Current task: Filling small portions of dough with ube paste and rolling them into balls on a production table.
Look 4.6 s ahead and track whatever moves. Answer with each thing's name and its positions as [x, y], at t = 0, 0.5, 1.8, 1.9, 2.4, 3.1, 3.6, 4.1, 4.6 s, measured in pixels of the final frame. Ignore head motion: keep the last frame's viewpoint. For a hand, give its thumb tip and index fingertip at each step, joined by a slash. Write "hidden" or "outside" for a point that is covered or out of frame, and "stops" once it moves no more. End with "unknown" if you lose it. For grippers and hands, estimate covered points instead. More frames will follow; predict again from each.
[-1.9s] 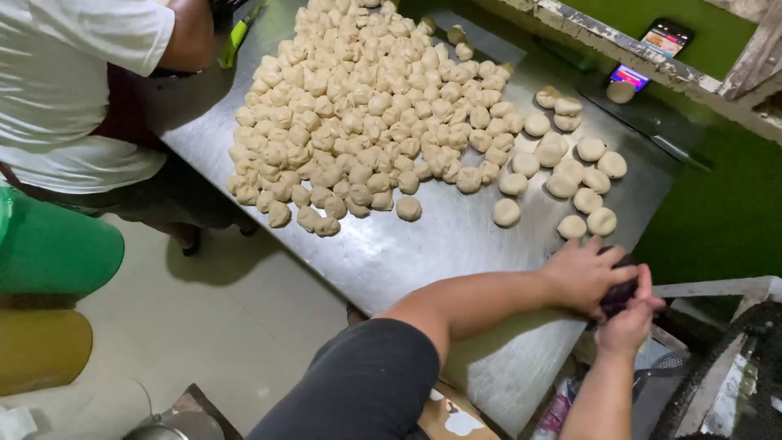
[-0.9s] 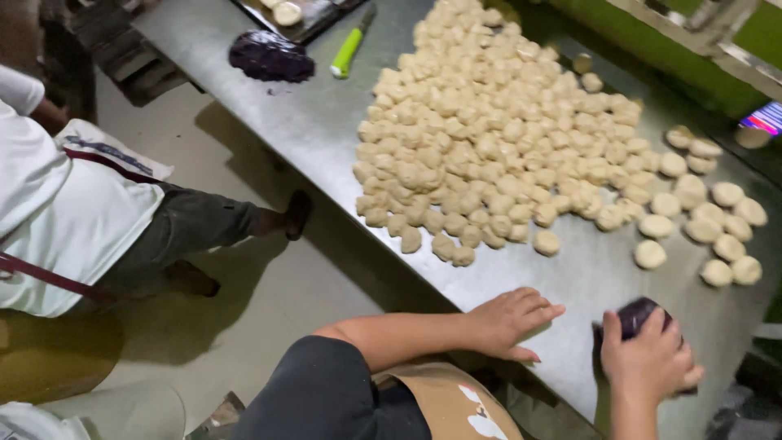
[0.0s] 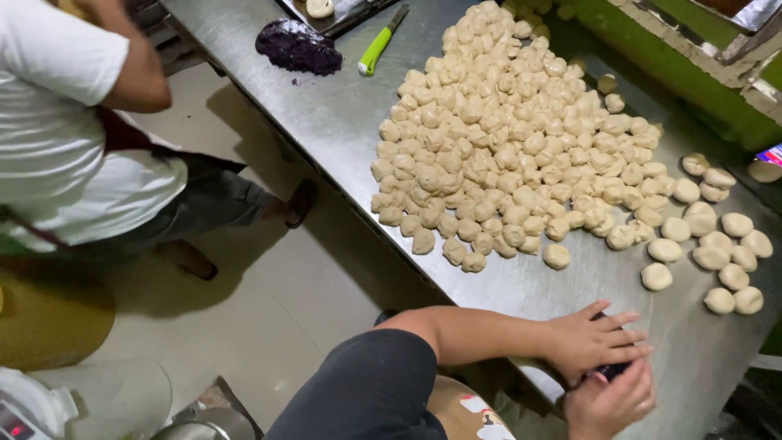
large piece of purple ube paste: [610, 359] [596, 344] hidden hidden hidden hidden hidden hidden hidden
left hand: [589, 376]/[647, 351] [579, 397]/[604, 327] [137, 428]/[110, 435] [119, 422]/[96, 430] outside outside outside outside outside
right hand: [600, 374]/[641, 358] [616, 337]/[645, 323] [98, 363]/[91, 354] [66, 369]/[59, 364] outside outside outside outside outside

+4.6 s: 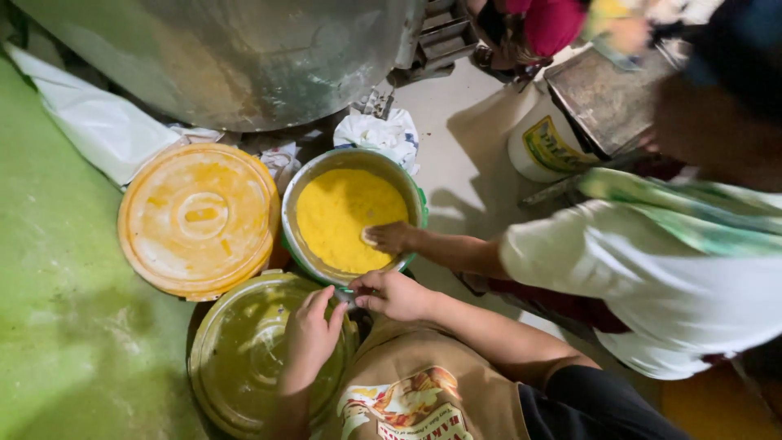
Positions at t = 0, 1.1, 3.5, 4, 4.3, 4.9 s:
left hand: [342, 305]/[333, 287] [327, 376]/[319, 376] [336, 364]/[326, 369] [474, 282]/[471, 266] [509, 251]/[509, 244] [550, 183]/[542, 192]

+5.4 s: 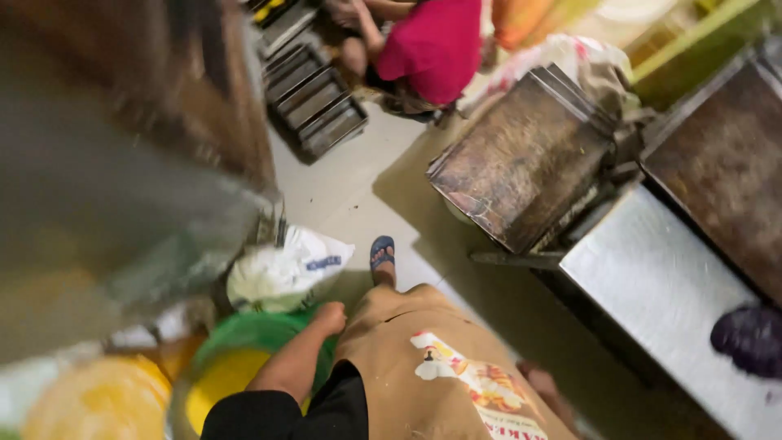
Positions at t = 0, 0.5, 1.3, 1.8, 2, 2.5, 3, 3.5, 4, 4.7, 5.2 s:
left hand: [350, 314]/[345, 315] [467, 264]/[464, 266] outside outside outside outside outside outside outside outside outside
right hand: [516, 358]/[512, 365] [494, 383]/[495, 379] outside outside outside outside outside outside outside outside outside

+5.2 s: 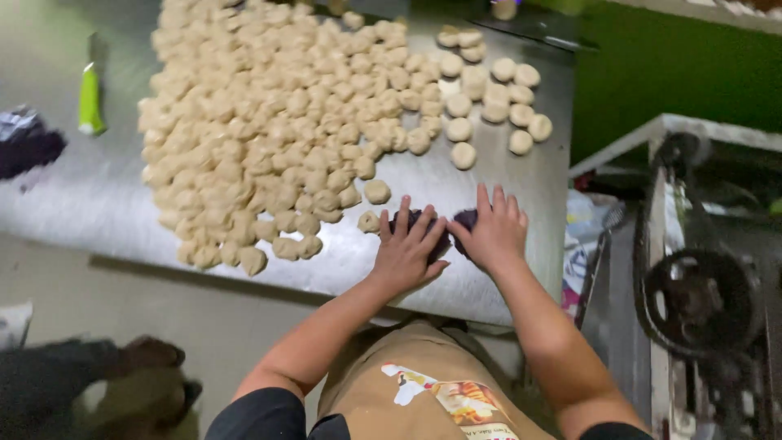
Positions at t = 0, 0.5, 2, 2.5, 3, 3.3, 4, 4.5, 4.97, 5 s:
large piece of purple ube paste: [472, 232] [487, 262] [493, 227] [490, 228] [488, 233] [486, 238] [467, 193] [519, 209] [551, 154] [547, 165]
smaller lump of purple ube paste: [419, 233] [429, 199] [545, 64] [556, 67] stops
left hand: [448, 262]/[444, 219] [441, 201]/[433, 191] [570, 43]/[556, 32] [518, 22]/[529, 31] [490, 57]/[490, 51] [486, 36]/[483, 42] [488, 117]/[491, 99] [548, 216]/[553, 197] [572, 166]/[580, 155] [564, 182]/[575, 168]
right hand: [450, 228]/[482, 188] [460, 293]/[488, 259] [497, 219]/[508, 197] [489, 223]/[504, 202] [491, 224]/[502, 206] [488, 231]/[501, 210] [459, 180]/[480, 171] [618, 288]/[622, 253] [654, 338]/[641, 311] [646, 334]/[634, 308]

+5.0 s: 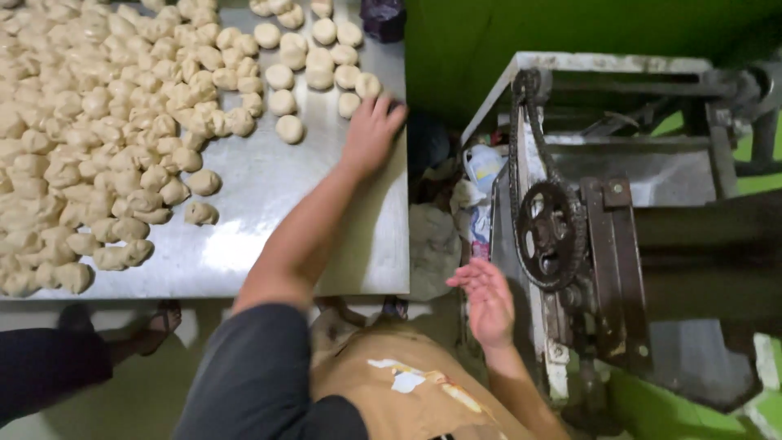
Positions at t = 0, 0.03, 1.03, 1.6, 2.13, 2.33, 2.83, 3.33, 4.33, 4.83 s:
large piece of purple ube paste: [389, 115] [384, 126] [314, 154] [304, 174] [295, 266] [320, 189] [325, 273] [304, 237] [303, 256] [280, 215]
left hand: [397, 124]/[401, 111] [389, 143]/[395, 126] [186, 344]/[178, 331] [187, 342]/[185, 321] [309, 289]/[311, 242] [310, 153]/[280, 115] [326, 289]/[309, 257] [291, 249]/[283, 211] [313, 302]/[286, 265] [213, 219]/[171, 191]
right hand: [481, 283]/[472, 259] [474, 281]/[464, 257] [272, 128]/[311, 108] [283, 152]/[312, 116] [303, 275]/[310, 239] [303, 138]/[315, 101] [329, 282]/[321, 251] [308, 237]/[319, 201] [335, 284]/[331, 244] [225, 217]/[231, 182]

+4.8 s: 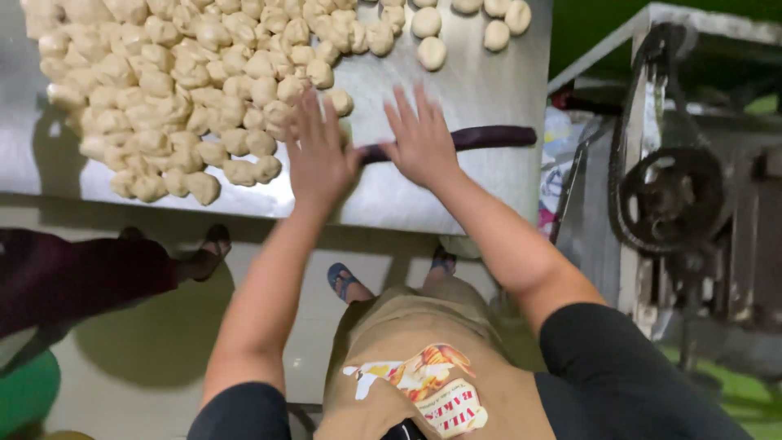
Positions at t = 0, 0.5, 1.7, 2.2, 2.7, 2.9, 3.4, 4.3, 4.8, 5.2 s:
large piece of purple ube paste: [409, 147] [415, 139] [433, 79] [426, 83] [434, 74] stops
rough dough portion: [335, 130] [335, 130] [335, 130] [322, 125] [380, 174] [429, 177] [404, 131] [413, 179] [412, 177] [424, 174]
pinch of purple ube filling: hidden hidden hidden hidden [504, 151] [438, 184] hidden hidden hidden hidden
left hand: [362, 140]/[324, 103] [346, 133]/[298, 86] [429, 142]/[434, 105] [337, 139]/[339, 131] [386, 175]/[384, 178] [418, 184]/[425, 170] [397, 129]/[401, 112] [399, 187]/[387, 165] [411, 201]/[411, 170] [358, 48]/[344, 20]
right hand: [374, 138]/[384, 102] [367, 130]/[388, 86] [490, 132]/[509, 109] [491, 136]/[502, 122] [495, 165]/[499, 133] [443, 189]/[427, 152] [413, 132]/[416, 111] [433, 186]/[431, 170] [425, 190]/[419, 171] [434, 167]/[443, 155]

